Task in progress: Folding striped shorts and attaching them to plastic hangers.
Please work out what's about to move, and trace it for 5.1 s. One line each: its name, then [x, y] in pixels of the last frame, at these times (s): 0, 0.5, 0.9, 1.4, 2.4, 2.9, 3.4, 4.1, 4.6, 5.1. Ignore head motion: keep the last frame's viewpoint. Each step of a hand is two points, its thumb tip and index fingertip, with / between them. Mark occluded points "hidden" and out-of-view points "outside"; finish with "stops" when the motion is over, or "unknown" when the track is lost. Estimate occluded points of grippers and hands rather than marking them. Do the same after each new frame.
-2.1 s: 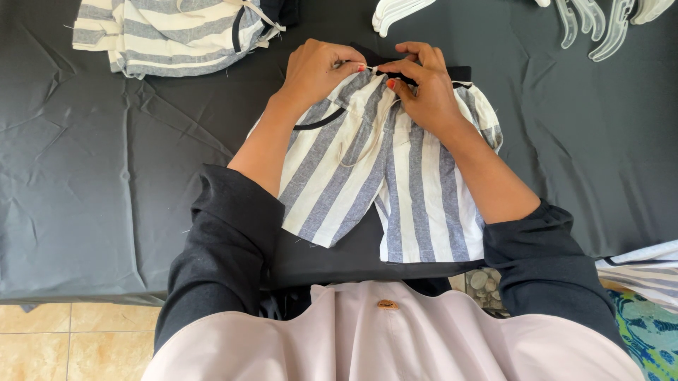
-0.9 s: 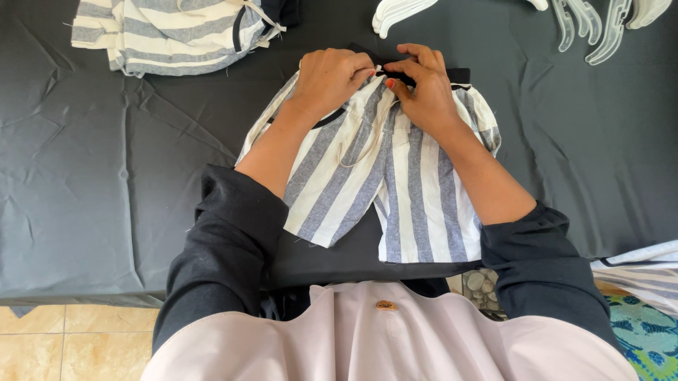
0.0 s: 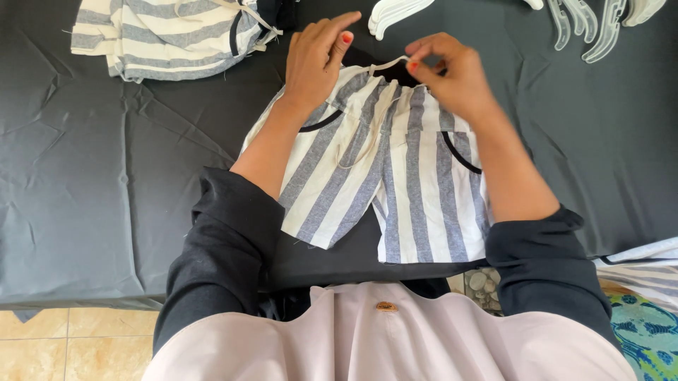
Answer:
left hand: [348, 36]/[359, 17] [341, 33]/[354, 12] [335, 67]/[356, 43] [376, 96]/[393, 87] [394, 71]/[399, 75] [397, 78]/[408, 81] [397, 69]/[390, 83] [399, 54]/[406, 64] [403, 77]/[398, 78] [394, 80]/[397, 87]
right hand: [411, 68]/[412, 67] [532, 48]/[525, 49] [593, 27]/[587, 26] [470, 149]/[441, 156] [463, 33]/[467, 32] [472, 41]/[486, 38] [405, 92]/[406, 89] [410, 79]/[420, 53] [414, 77]/[413, 73] [410, 77]/[412, 71]

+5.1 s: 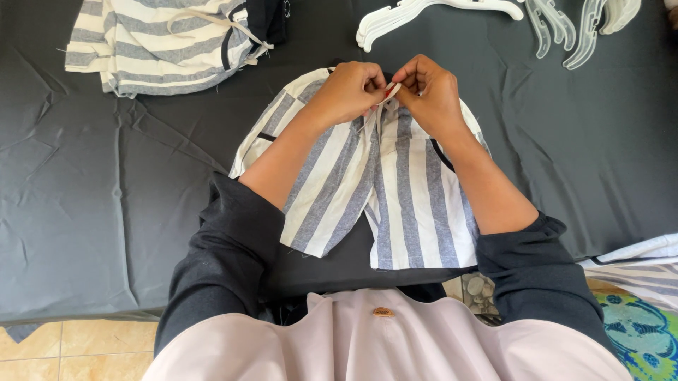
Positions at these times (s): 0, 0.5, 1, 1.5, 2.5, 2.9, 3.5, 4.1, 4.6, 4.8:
left hand: [380, 93]/[383, 99] [379, 76]/[375, 79] [379, 72]/[373, 76] [330, 31]/[332, 37] [352, 75]/[354, 70] [349, 62]/[353, 70] [335, 67]/[341, 79] [328, 65]/[334, 79] [365, 57]/[361, 64] [372, 62]/[367, 69]
right hand: [395, 89]/[397, 83] [396, 83]/[411, 78] [395, 87]/[385, 88] [438, 82]/[437, 79] [420, 99]/[421, 87] [433, 85]/[423, 87] [446, 85]/[437, 89] [448, 85]/[446, 91] [426, 56]/[431, 75] [418, 59]/[429, 79]

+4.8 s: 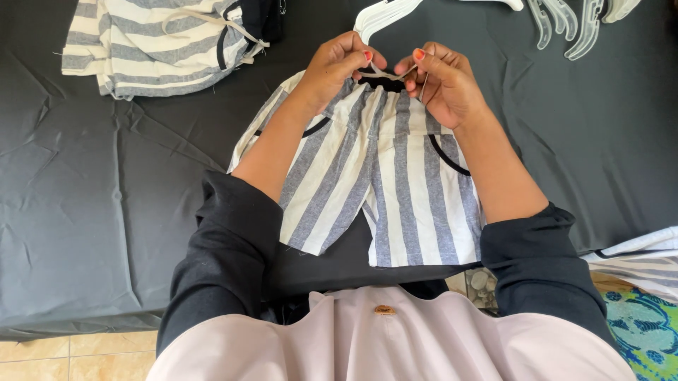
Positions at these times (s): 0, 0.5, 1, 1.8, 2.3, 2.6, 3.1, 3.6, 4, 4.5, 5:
left hand: [368, 57]/[362, 64] [381, 63]/[380, 67] [379, 68]/[387, 61] [377, 77]/[377, 69] [380, 81]/[377, 75] [381, 82]/[380, 75] [370, 81]/[380, 85] [362, 81]/[372, 87] [383, 84]/[374, 86] [359, 77]/[355, 80] [354, 78]/[351, 80]
right hand: [414, 53]/[426, 73] [402, 64]/[400, 62] [392, 70]/[403, 62] [384, 79]/[383, 77] [389, 72]/[404, 71] [396, 76]/[393, 74] [401, 78]/[393, 80] [396, 77]/[397, 84] [390, 79]/[390, 82] [413, 72]/[417, 65] [423, 76]/[430, 68]

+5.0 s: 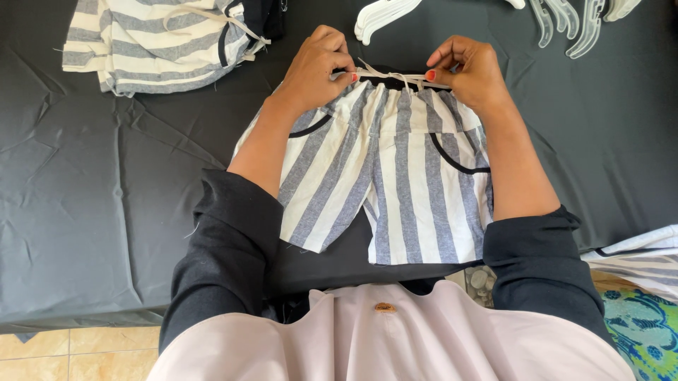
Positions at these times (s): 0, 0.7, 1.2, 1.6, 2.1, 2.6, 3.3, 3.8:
grey and white striped shorts: [372, 157] [373, 157] [375, 155] [371, 142] [368, 148] [378, 142] stops
left hand: [356, 76]/[352, 78] [344, 68]/[348, 52] [332, 74]/[333, 60] [316, 54]/[322, 42] [359, 98]/[366, 51] [359, 172]/[365, 138] [371, 133]/[367, 132] [203, 91]/[207, 86]
right hand: [425, 74]/[432, 66] [432, 93]/[437, 58] [443, 94]/[448, 66] [466, 70]/[448, 31] [391, 129]/[395, 84] [423, 150]/[425, 110] [403, 128]/[403, 97] [404, 128]/[399, 98]

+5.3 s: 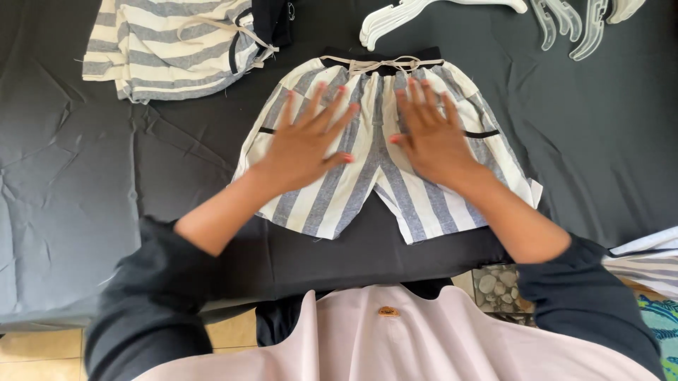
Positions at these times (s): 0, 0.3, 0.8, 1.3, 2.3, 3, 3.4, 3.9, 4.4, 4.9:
grey and white striped shorts: [379, 145] [379, 145] [379, 145] [375, 139] [374, 139] [413, 135] [362, 143] [353, 144] stops
left hand: [353, 158]/[354, 108] [373, 165]/[376, 116] [372, 162]/[377, 115] [371, 162]/[377, 114] [368, 181]/[377, 119] [409, 154]/[413, 105] [294, 76]/[335, 94] [319, 140]/[317, 98] [338, 136]/[308, 76] [319, 72]/[319, 79]
right hand: [392, 136]/[403, 93] [415, 132]/[413, 103] [473, 73]/[475, 74] [499, 63]/[499, 64] [489, 155]/[509, 148] [518, 90]/[523, 75] [355, 150]/[344, 124] [367, 190]/[363, 141] [369, 125]/[369, 78] [356, 130]/[357, 87]

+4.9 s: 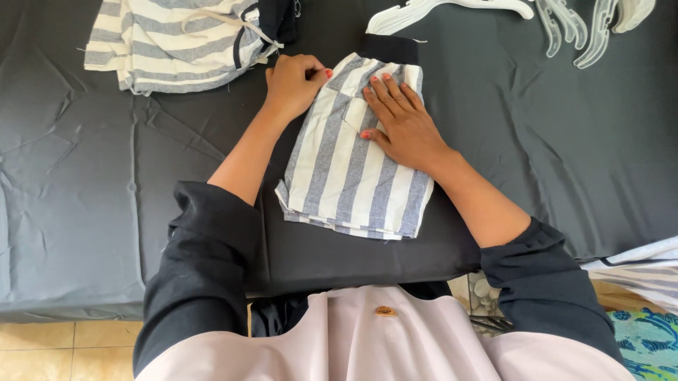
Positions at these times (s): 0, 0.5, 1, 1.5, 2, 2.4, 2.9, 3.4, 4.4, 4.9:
left hand: [327, 71]/[326, 78] [327, 81]/[332, 73] [344, 225]/[369, 199] [374, 141]/[378, 133] [349, 133]/[348, 140] [239, 91]/[247, 69] [352, 156]/[364, 116] [381, 289]/[397, 281] [427, 169]/[433, 166] [410, 93]/[382, 76]
right hand: [363, 132]/[365, 88] [414, 80]/[406, 59] [412, 80]/[404, 62] [405, 85]/[396, 70] [401, 89]/[394, 71] [399, 91]/[393, 75] [400, 88]/[392, 75] [404, 84]/[392, 75] [434, 66]/[439, 57] [402, 85]/[402, 82]

